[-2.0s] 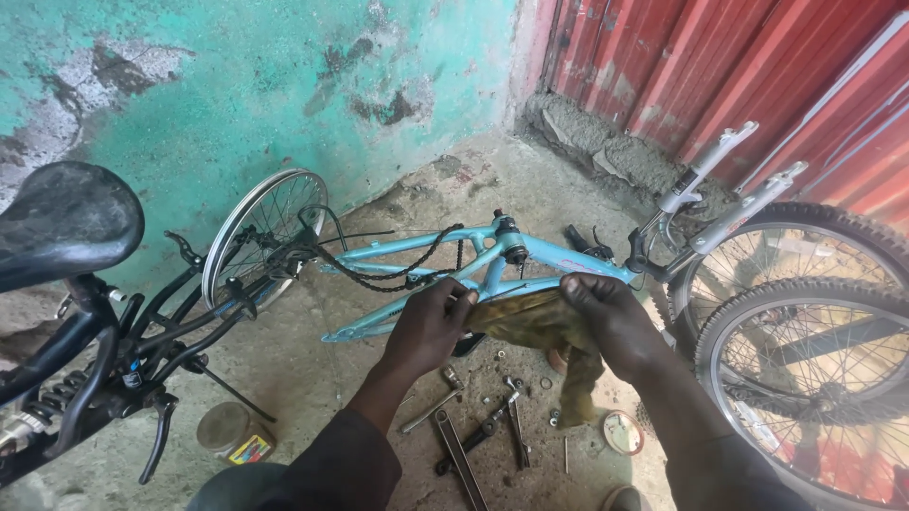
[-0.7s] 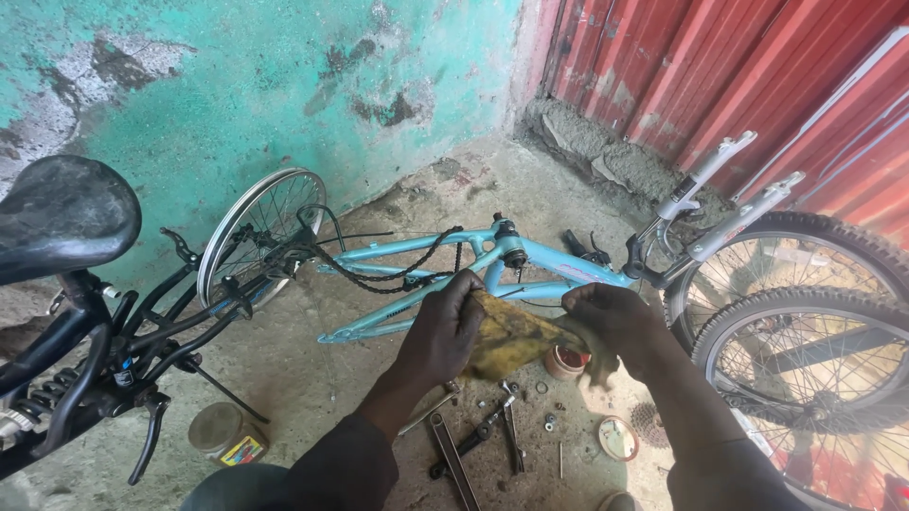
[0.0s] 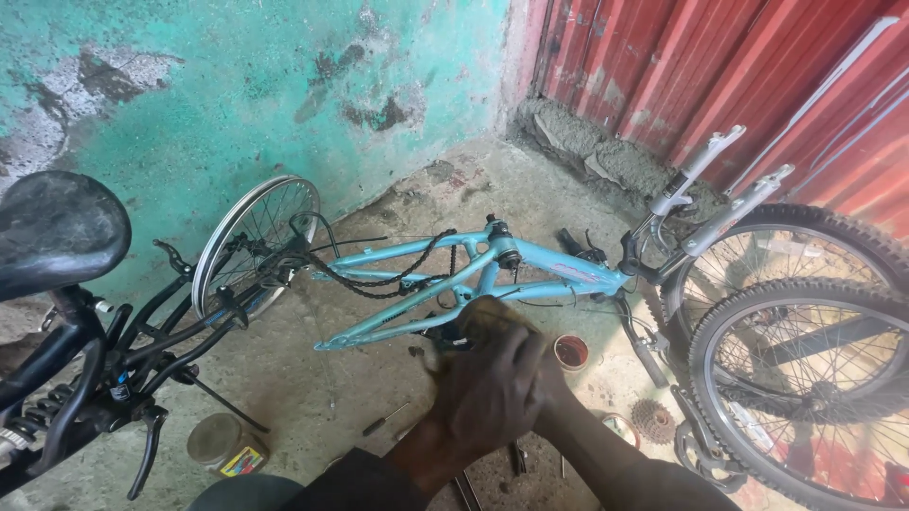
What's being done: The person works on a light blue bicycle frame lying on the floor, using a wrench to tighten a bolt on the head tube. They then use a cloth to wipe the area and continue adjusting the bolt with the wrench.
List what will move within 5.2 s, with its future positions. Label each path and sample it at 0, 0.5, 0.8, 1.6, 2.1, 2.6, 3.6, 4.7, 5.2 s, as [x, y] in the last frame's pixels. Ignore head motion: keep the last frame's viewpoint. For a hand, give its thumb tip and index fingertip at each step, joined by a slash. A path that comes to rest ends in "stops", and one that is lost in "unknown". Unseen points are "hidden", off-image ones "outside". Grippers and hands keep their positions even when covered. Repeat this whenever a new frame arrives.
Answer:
dirty yellow cloth: [490, 324] [543, 327] [502, 346] [541, 300] [484, 319] [422, 357] [419, 341] [421, 354] [426, 349]
metal socket wrench with splined head: [431, 415] [431, 415] [431, 415] [431, 415] [431, 415] [431, 415] [431, 405] [517, 283] [517, 276]
left hand: [537, 373]/[539, 343] [384, 295]/[456, 229] [446, 315]/[464, 266] [470, 312]/[553, 309] [471, 283]/[485, 299] [441, 303]/[416, 295] [450, 298]/[430, 289] [464, 307]/[440, 298] [464, 299]/[440, 292]
right hand: [484, 365]/[467, 358] [518, 340]/[506, 335] [475, 347]/[478, 313] [574, 267]/[539, 278] [483, 318]/[456, 314] [537, 360]/[542, 369] [445, 400]/[462, 404] [527, 291]/[524, 302] [514, 279]/[527, 292]

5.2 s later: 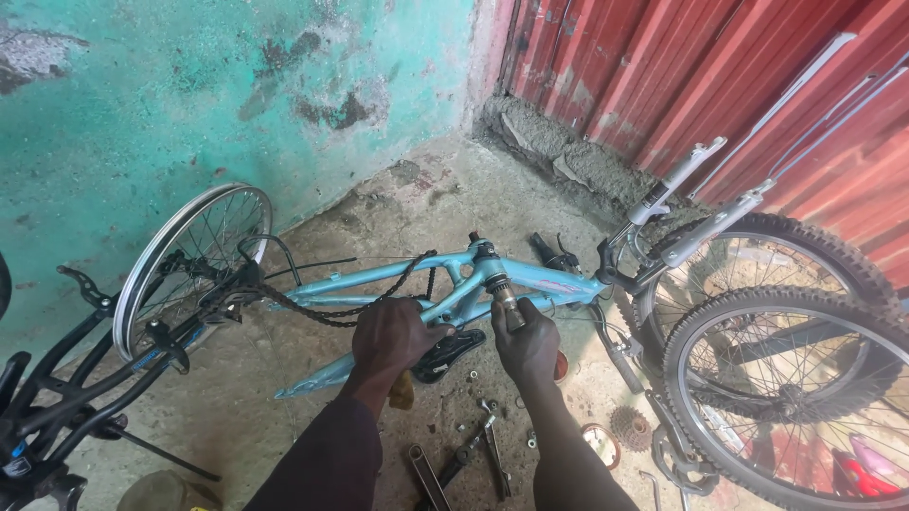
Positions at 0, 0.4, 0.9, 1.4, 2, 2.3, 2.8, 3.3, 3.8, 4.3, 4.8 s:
metal socket wrench with splined head: [517, 326] [515, 327] [483, 336] [513, 330] [511, 324] [509, 324] [483, 336] [511, 322] [511, 320] [499, 335] [509, 316]
left hand: [443, 330]/[415, 322] [442, 329]/[415, 321] [438, 311]/[418, 321] [441, 305]/[412, 327] [440, 304]/[410, 328] [441, 305]/[412, 325] [421, 293]/[415, 320] [431, 297]/[416, 324] [432, 297]/[416, 322] [422, 289]/[415, 321] [427, 298]/[414, 323]
right hand: [498, 305]/[511, 317] [499, 301]/[503, 318] [518, 292]/[510, 317] [505, 309]/[498, 334] [495, 310]/[511, 321] [495, 308]/[512, 320] [519, 295]/[509, 304] [500, 307]/[509, 322] [502, 296]/[498, 315] [515, 298]/[492, 322] [501, 302]/[513, 317]

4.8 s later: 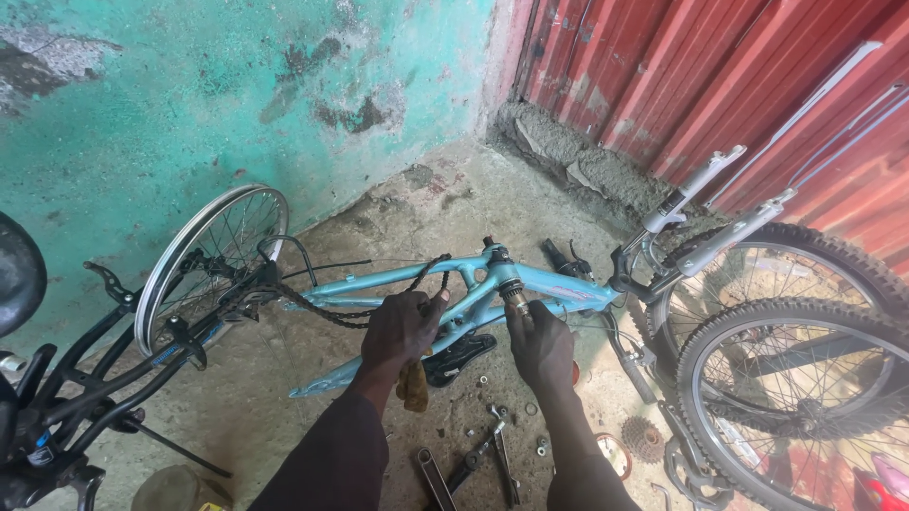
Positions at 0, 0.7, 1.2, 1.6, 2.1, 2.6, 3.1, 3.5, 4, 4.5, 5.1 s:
dirty yellow cloth: [413, 386] [412, 387] [413, 387] [410, 396] [408, 393] outside [430, 457] stops
metal socket wrench with splined head: [523, 321] [499, 342] [523, 320] [524, 319] [526, 324] [524, 324] [524, 320] [525, 315] stops
left hand: [442, 301]/[428, 325] [437, 299]/[427, 326] [438, 303]/[426, 325] [452, 309]/[426, 325] [452, 316]/[425, 311] [483, 420]/[472, 399] [473, 317]/[429, 250] [454, 283]/[416, 251] stops
right hand: [515, 306]/[526, 322] [536, 301]/[519, 312] [510, 308]/[528, 321] [509, 309]/[531, 322] [509, 315]/[522, 326] [510, 311]/[518, 327] [516, 298]/[509, 318] [532, 298]/[517, 329] [511, 301]/[518, 326] stops

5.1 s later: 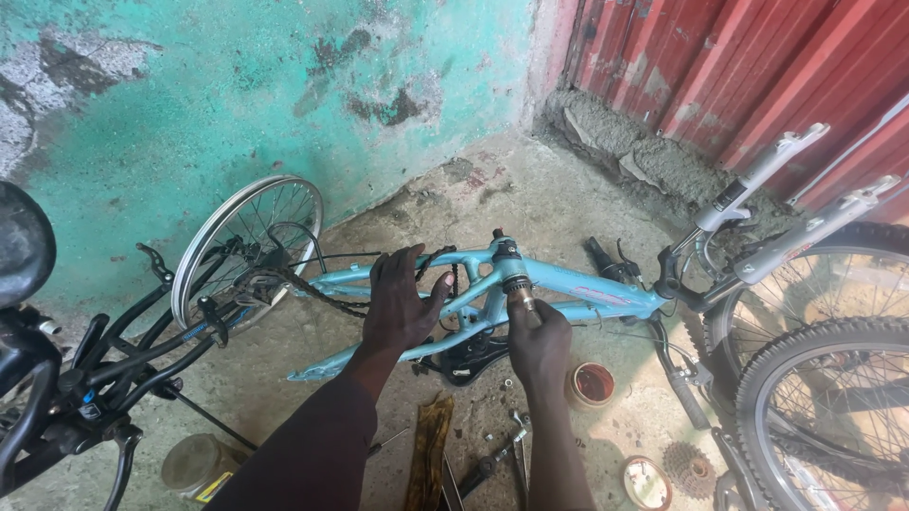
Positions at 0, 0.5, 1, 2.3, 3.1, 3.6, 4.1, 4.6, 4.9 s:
metal socket wrench with splined head: [528, 312] [491, 344] [528, 316] [531, 316] [525, 314] [529, 313] [508, 339] [528, 310] [526, 308]
right hand: [522, 296]/[518, 321] [539, 293]/[528, 314] [515, 299]/[524, 329] [524, 291]/[510, 324] [509, 305]/[531, 329] [512, 300]/[532, 326] [541, 296]/[521, 318] [511, 298]/[526, 314] [511, 300]/[533, 315]

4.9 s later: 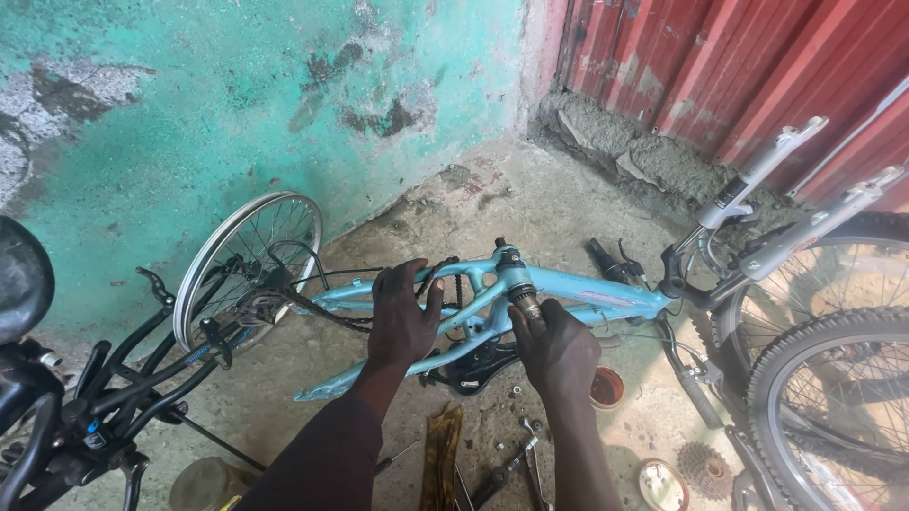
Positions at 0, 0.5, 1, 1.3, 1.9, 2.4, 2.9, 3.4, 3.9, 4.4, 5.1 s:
metal socket wrench with splined head: [533, 318] [531, 320] [512, 353] [530, 323] [532, 321] [500, 352] [530, 321] [529, 319] [529, 318] [514, 346] [531, 320]
right hand: [518, 311]/[540, 325] [514, 307]/[536, 314] [546, 310]/[521, 316] [512, 312]/[534, 317] [515, 310]/[536, 314] [543, 299]/[519, 308] [511, 308]/[531, 312] [514, 309]/[533, 314] [514, 306]/[532, 313] [541, 303]/[513, 314] [512, 312]/[531, 315]

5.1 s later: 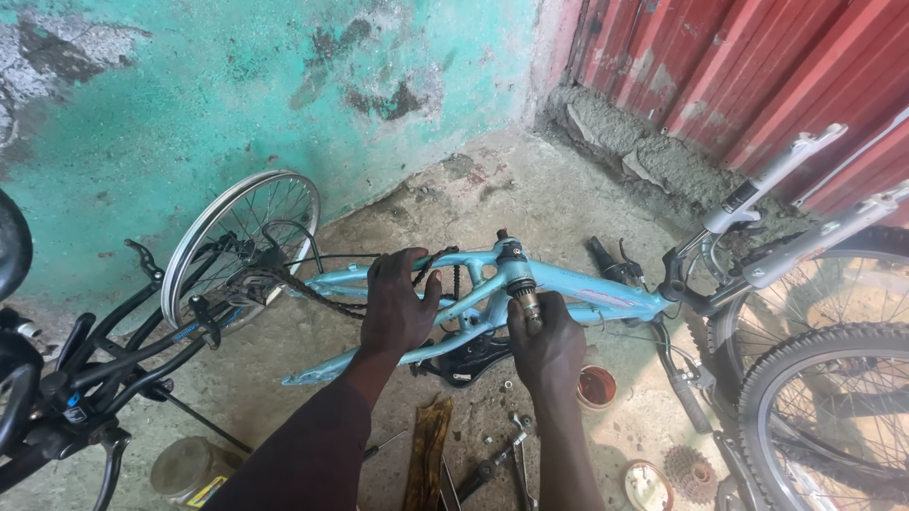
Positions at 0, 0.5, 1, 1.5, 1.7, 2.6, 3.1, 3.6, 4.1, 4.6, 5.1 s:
metal socket wrench with splined head: [531, 312] [530, 311] [495, 340] [531, 311] [527, 312] [529, 316] [530, 314] [532, 310] [529, 317] [518, 324] [527, 313]
right hand: [513, 304]/[531, 308] [514, 301]/[532, 307] [542, 293]/[518, 298] [513, 301]/[531, 308] [510, 302]/[533, 307] [520, 301]/[513, 314] [511, 301]/[529, 307] [515, 296]/[521, 305] [522, 299]/[515, 314] [532, 294]/[513, 304] [521, 299]/[519, 311]

